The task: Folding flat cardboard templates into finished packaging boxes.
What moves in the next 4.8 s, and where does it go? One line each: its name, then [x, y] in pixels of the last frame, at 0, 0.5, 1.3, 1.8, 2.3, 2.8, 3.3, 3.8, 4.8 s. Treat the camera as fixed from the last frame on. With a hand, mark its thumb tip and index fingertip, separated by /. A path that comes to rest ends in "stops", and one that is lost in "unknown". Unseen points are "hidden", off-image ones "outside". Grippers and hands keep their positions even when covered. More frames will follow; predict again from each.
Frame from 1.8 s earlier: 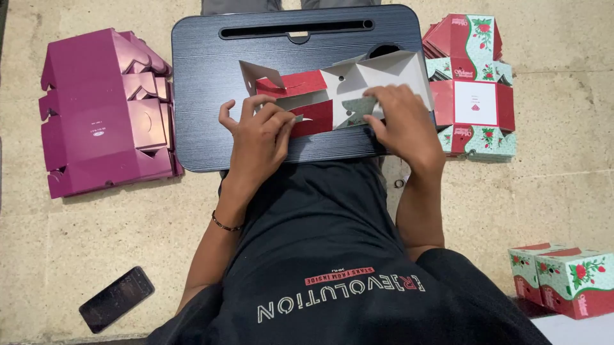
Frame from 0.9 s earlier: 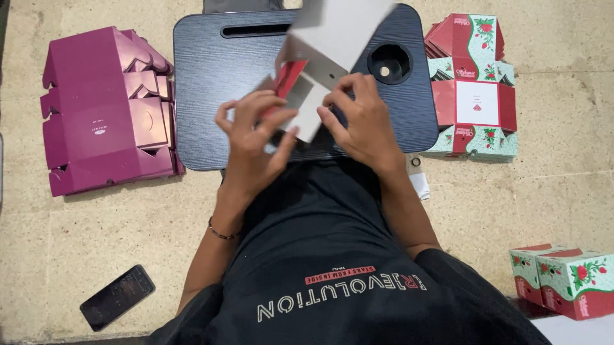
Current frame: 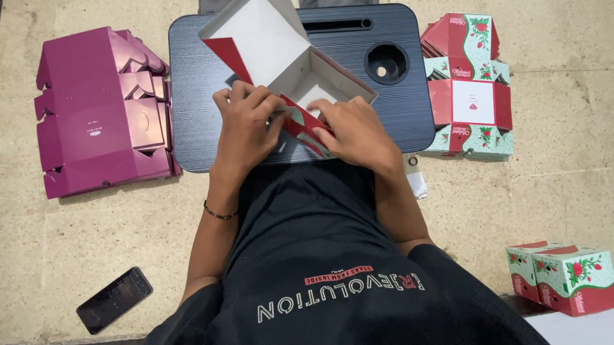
red and mint floral cardboard box: [305, 84] [302, 83] [294, 77] [290, 74] [306, 76] [309, 95] [306, 91] [303, 71] [303, 100]
left hand: [285, 112]/[285, 109] [289, 113]/[287, 114] [290, 113]/[288, 118] [286, 106]/[287, 108] [281, 119]/[289, 97] [271, 108]/[280, 106] [258, 45]/[252, 35] [247, 16]/[242, 34] [267, 99]/[262, 120]
right hand: [316, 131]/[311, 110] [312, 129]/[312, 121] [331, 112]/[335, 111] [306, 112]/[303, 106] [285, 128]/[284, 120] [339, 84]/[361, 101] [340, 42]/[349, 44] [358, 17]/outside [331, 93]/[353, 121]

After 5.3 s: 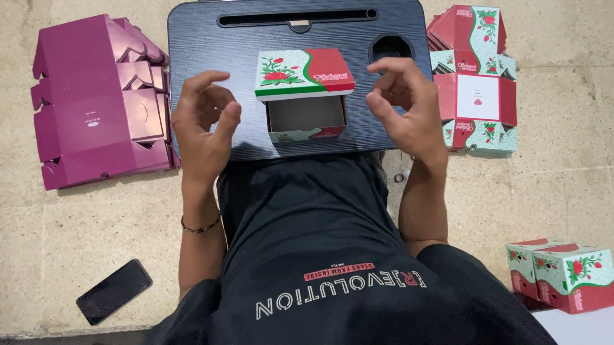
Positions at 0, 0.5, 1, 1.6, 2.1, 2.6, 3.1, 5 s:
red and mint floral cardboard box: [305, 94] [306, 94] [305, 92] [307, 90] [309, 86] [304, 79] [302, 74] [407, 53]
left hand: [237, 100]/[225, 80] [262, 97]/[262, 85] [262, 94]/[261, 83] [266, 97]/[265, 85] [268, 107]/[267, 96] [268, 106]/[269, 95] [267, 106]/[267, 97] [263, 102]/[241, 69]
right hand: [366, 94]/[370, 71] [353, 95]/[351, 78] [340, 99]/[345, 97] [341, 104]/[351, 109] [349, 118]/[348, 117] [347, 106]/[346, 102] [346, 99]/[347, 91] [413, 107]/[411, 59]

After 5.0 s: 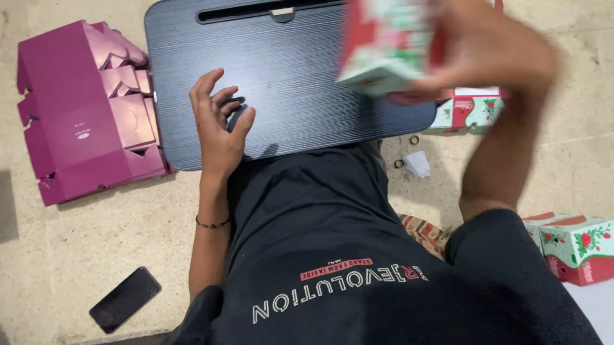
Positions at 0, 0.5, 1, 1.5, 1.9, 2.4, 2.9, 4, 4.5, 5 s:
red and mint floral cardboard box: [391, 46] [568, 46] outside outside outside stops
flat floral cardboard box template: [475, 86] [475, 86] [475, 86] [475, 86] [475, 86] [475, 86] [533, 63] outside outside [293, 106]
left hand: [249, 105]/[223, 73] [234, 106]/[204, 77] [175, 131]/[144, 116] [171, 115]/[150, 107] [241, 91]/[219, 66] [290, 96]/[282, 73] [292, 105]/[284, 81] [290, 106]/[279, 82] [318, 135]/[289, 73] [225, 121]/[248, 90]

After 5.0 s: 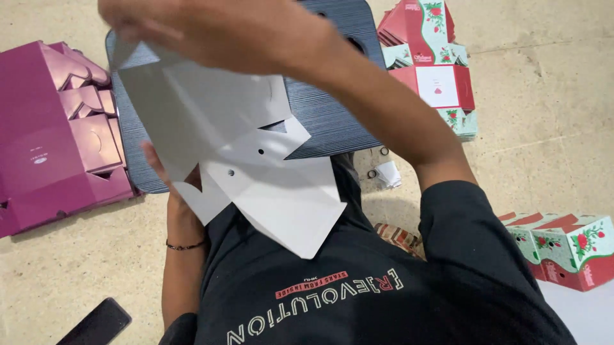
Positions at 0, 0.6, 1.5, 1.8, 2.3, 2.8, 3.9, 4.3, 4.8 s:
flat floral cardboard box template: [225, 129] [224, 126] [199, 94] [197, 96] [181, 103] [181, 103] [180, 93] stops
left hand: [164, 145]/[192, 112] [160, 131]/[132, 100] [157, 129]/[92, 127] [267, 139]/[262, 124] [250, 139]/[248, 126] [260, 149]/[254, 128] [273, 144]/[267, 116] stops
right hand: [135, 28]/[123, 19] [333, 86]/[329, 71] [313, 85]/[319, 85] [318, 84]/[319, 81] [308, 111]/[302, 87] [286, 120]/[299, 95] [276, 147]/[282, 76] [282, 128]/[285, 74] [287, 114]/[284, 73]

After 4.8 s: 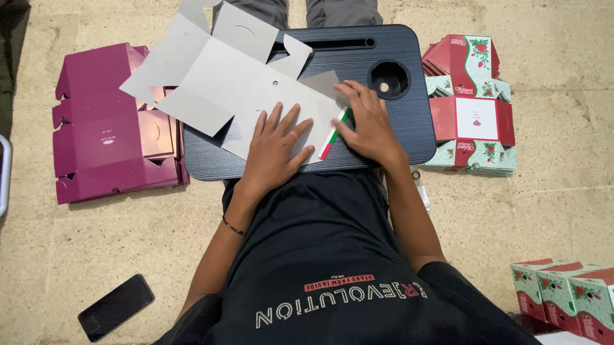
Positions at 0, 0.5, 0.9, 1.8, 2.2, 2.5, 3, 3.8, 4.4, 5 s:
flat floral cardboard box template: [244, 89] [244, 89] [244, 90] [269, 81] [271, 78] [273, 86] [277, 95] [272, 93] stops
left hand: [315, 147]/[312, 122] [314, 147]/[312, 122] [315, 148]/[312, 124] [338, 164]/[347, 153] [293, 121]/[299, 114] [257, 104]/[258, 92] [265, 109]/[269, 96] [308, 143]/[283, 106] [307, 134]/[284, 103] [307, 135]/[286, 101]
right hand: [331, 122]/[334, 85] [338, 120]/[331, 89] [335, 118]/[340, 82] [370, 99]/[366, 88] [378, 92]/[379, 74] [348, 103]/[352, 87] [333, 112]/[342, 97] [320, 129]/[339, 87] [337, 112]/[334, 89] [336, 112]/[332, 86]

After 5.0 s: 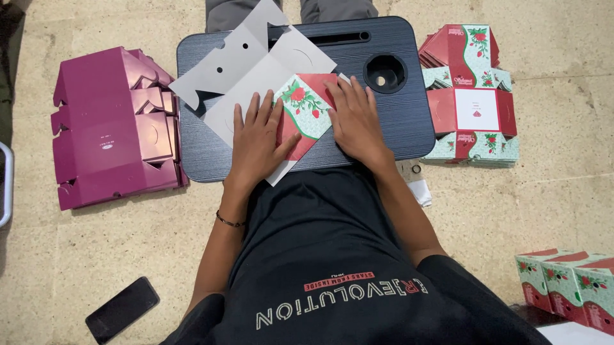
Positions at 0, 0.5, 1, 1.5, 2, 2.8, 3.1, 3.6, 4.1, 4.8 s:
flat floral cardboard box template: [266, 92] [265, 92] [266, 93] [266, 93] [277, 95] [291, 92] [292, 97] [291, 110] [291, 105] [291, 100]
right hand: [332, 109]/[326, 82] [330, 112]/[327, 80] [311, 133]/[327, 80] [302, 148]/[324, 81] [326, 107]/[350, 93] [302, 153]/[301, 163] [311, 148]/[310, 157] [325, 137]/[321, 102] [329, 129]/[318, 123] [328, 131]/[323, 129]

